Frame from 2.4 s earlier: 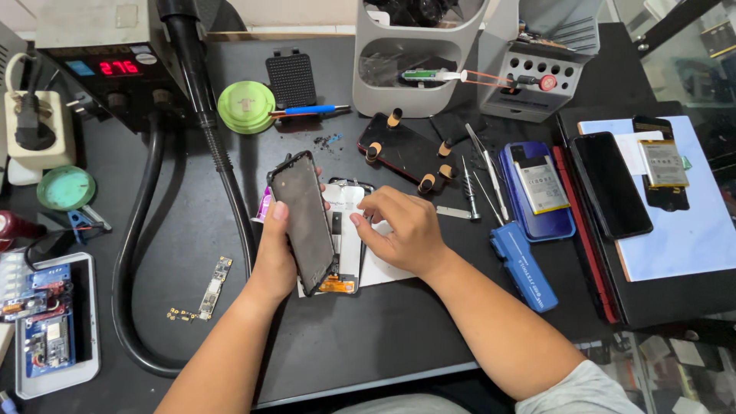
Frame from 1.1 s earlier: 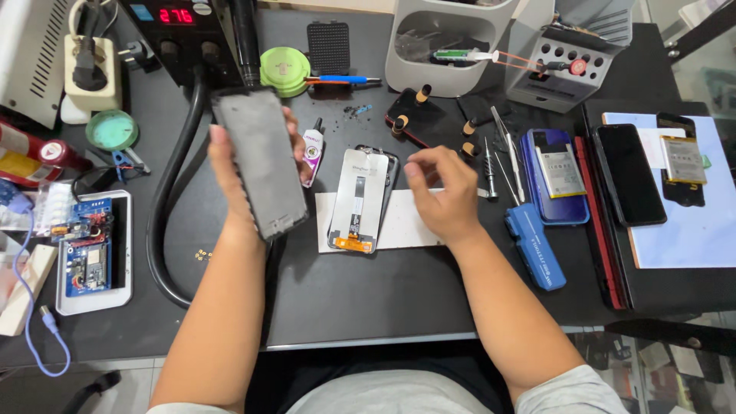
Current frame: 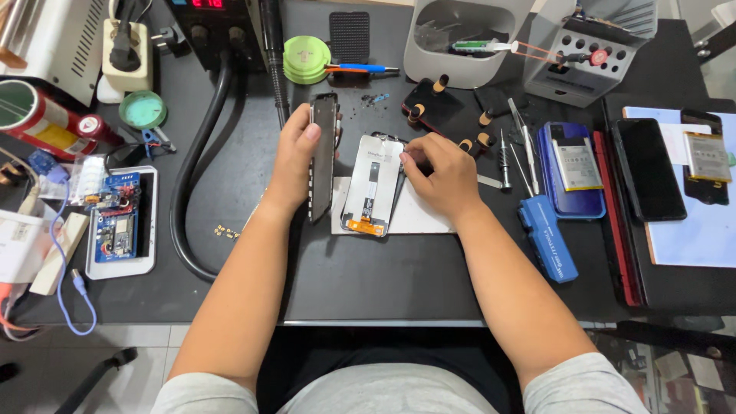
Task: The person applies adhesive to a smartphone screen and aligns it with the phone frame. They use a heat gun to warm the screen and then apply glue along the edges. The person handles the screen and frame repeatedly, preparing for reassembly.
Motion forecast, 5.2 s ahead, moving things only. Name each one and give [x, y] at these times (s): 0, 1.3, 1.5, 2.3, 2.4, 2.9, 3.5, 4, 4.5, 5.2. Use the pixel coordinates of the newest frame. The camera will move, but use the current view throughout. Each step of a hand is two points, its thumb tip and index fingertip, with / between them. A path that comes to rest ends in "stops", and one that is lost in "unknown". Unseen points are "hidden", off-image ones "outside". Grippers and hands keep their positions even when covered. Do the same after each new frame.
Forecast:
black phone frame with grey inner plate: [322, 156] [323, 154] [324, 152] [343, 153] [343, 146] [330, 146] [306, 138] [308, 138] [306, 140] [309, 146]
left hand: [320, 120]/[338, 113] [306, 123]/[333, 110] [306, 120]/[334, 109] [325, 124]/[352, 113] [324, 116]/[355, 116] [319, 125]/[341, 117] [286, 112]/[319, 108] [290, 112]/[317, 104] [282, 110]/[324, 114] [275, 108]/[330, 105]
right hand: [405, 155]/[411, 152] [398, 165]/[405, 153] [398, 165]/[405, 153] [417, 157]/[426, 146] [420, 156]/[429, 146] [398, 163]/[409, 150] [421, 156]/[432, 127] [440, 152]/[459, 116] [432, 153]/[455, 114] [426, 147]/[463, 100]

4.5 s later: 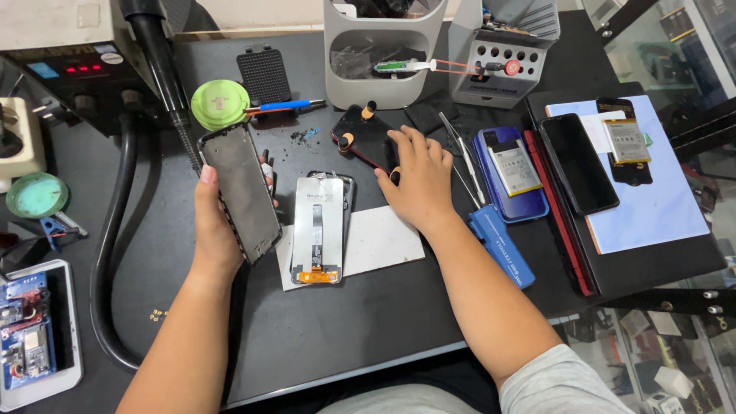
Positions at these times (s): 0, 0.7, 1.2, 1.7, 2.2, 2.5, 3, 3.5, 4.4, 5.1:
black phone frame with grey inner plate: [240, 192] [244, 201] [257, 192] [262, 188] [213, 175] [189, 172] [197, 173] [242, 179] [286, 196] [281, 196]
purple and white glue tube: [268, 176] [268, 176] [268, 176] [268, 176] [268, 176] [268, 176] [266, 158] [258, 163] [239, 173] [239, 173]
left hand: [204, 168]/[255, 159] [195, 171]/[259, 151] [212, 170]/[264, 140] [201, 169]/[270, 139] [142, 170]/[208, 122] [112, 173]/[185, 116] [125, 173]/[206, 123] [188, 174]/[255, 139] [232, 177]/[303, 159] [234, 182]/[301, 161]
right hand: [378, 174]/[393, 133] [369, 174]/[395, 124] [409, 209]/[419, 163] [479, 232]/[509, 188] [314, 301]/[292, 255] [276, 226]/[273, 181] [267, 200]/[269, 178] [269, 174]/[275, 166] [316, 191]/[321, 178] [334, 180]/[339, 193]

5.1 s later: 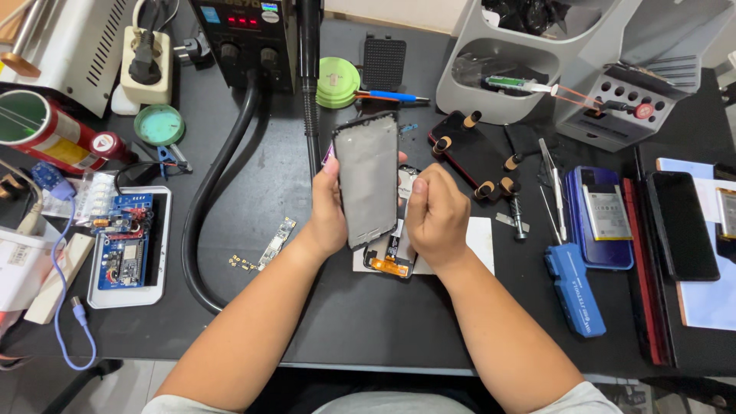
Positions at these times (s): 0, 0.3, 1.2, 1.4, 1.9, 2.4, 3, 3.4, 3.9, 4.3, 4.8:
black phone frame with grey inner plate: [368, 179] [358, 174] [372, 188] [377, 194] [389, 195] [339, 164] [335, 157] [365, 190] [382, 203] stops
left hand: [332, 155]/[394, 151] [319, 146]/[389, 146] [340, 168]/[388, 168] [348, 178]/[390, 180] [368, 195]/[401, 192] [291, 137]/[373, 131] [283, 127]/[366, 117] [362, 149]/[374, 171] [379, 159]/[401, 168] stops
right hand: [421, 177]/[420, 190] [418, 181]/[421, 185] [403, 178]/[404, 180] [414, 173]/[411, 187] [425, 174]/[410, 193] [402, 174]/[405, 183] [534, 248]/[574, 222] [429, 234]/[440, 217] [398, 206]/[395, 206] [398, 207]/[395, 212] [404, 210]/[399, 216]

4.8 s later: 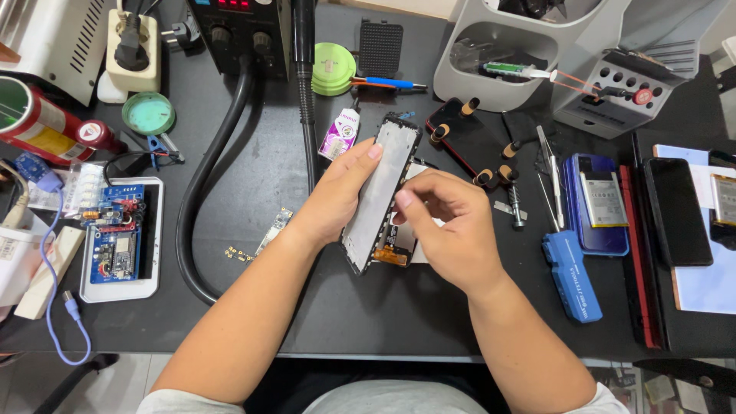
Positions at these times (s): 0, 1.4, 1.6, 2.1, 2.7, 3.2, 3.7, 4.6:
black phone frame with grey inner plate: [382, 193] [356, 168] [350, 165] [379, 179] [370, 161] [363, 157] [355, 153] [322, 120]
blue rotary glue-remover tool: [572, 276] [572, 276] [572, 276] [572, 276] [572, 276] [572, 276] [572, 276] [538, 238]
left hand: [376, 148]/[401, 154] [307, 119]/[378, 118] [299, 117]/[375, 117] [345, 142]/[369, 141] [323, 123]/[394, 126] [311, 126]/[395, 132] [303, 126]/[387, 132] [273, 107]/[346, 92]
right hand: [403, 199]/[398, 205] [410, 201]/[420, 176] [379, 241]/[379, 225] [402, 215]/[412, 208] [395, 231]/[403, 226] [382, 236]/[390, 237] [380, 231]/[384, 218] [515, 238]/[538, 200]

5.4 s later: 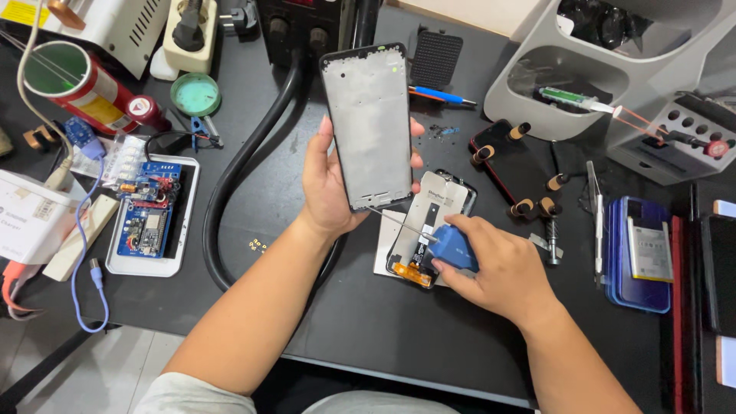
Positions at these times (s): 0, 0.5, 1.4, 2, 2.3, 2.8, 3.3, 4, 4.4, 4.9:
black phone frame with grey inner plate: [369, 127] [364, 124] [368, 128] [366, 127] [363, 127] [361, 127] [375, 136] [408, 157] [414, 162] [417, 165]
blue rotary glue-remover tool: [458, 250] [479, 247] [452, 252] [447, 251] [446, 252] [442, 255] [438, 252] [449, 249] [464, 245] [480, 237]
left hand: [321, 116]/[402, 105] [318, 114]/[396, 100] [322, 118]/[409, 104] [319, 117]/[406, 102] [318, 118]/[403, 102] [315, 120]/[402, 102] [330, 125]/[413, 112] [365, 138]/[437, 143] [371, 140]/[442, 145] [373, 135]/[448, 150]
right hand: [438, 263]/[451, 220] [452, 250]/[489, 214] [433, 268]/[438, 219] [430, 267]/[434, 220] [429, 268]/[435, 222] [424, 270]/[433, 224] [417, 267]/[429, 221] [428, 264]/[443, 220] [439, 256]/[463, 214] [455, 246]/[483, 207]

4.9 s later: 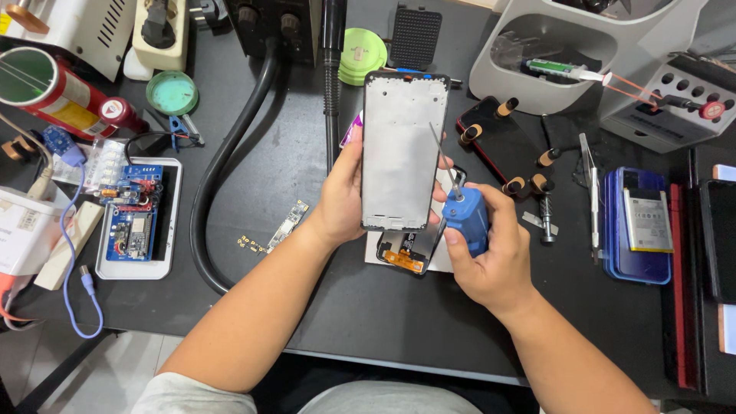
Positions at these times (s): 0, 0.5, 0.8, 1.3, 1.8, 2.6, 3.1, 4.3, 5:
black phone frame with grey inner plate: [403, 149] [429, 167] [429, 168] [431, 168] [430, 167] [390, 144] [346, 122] [336, 116] [313, 106]
blue rotary glue-remover tool: [468, 220] [469, 215] [468, 215] [469, 215] [472, 214] [480, 213] [580, 240] [598, 281] [606, 311]
left hand: [355, 123]/[434, 132] [394, 151]/[446, 180] [396, 152]/[444, 186] [396, 154]/[443, 190] [397, 153]/[449, 182] [343, 116]/[426, 123] [303, 109]/[386, 89] [287, 102]/[371, 79] [253, 93]/[333, 56]
right hand: [448, 230]/[473, 189] [451, 223]/[473, 186] [450, 222]/[473, 186] [450, 222]/[473, 186] [454, 222]/[474, 187] [459, 225]/[485, 178] [550, 239]/[582, 216] [565, 267]/[623, 249] [468, 199]/[488, 181]

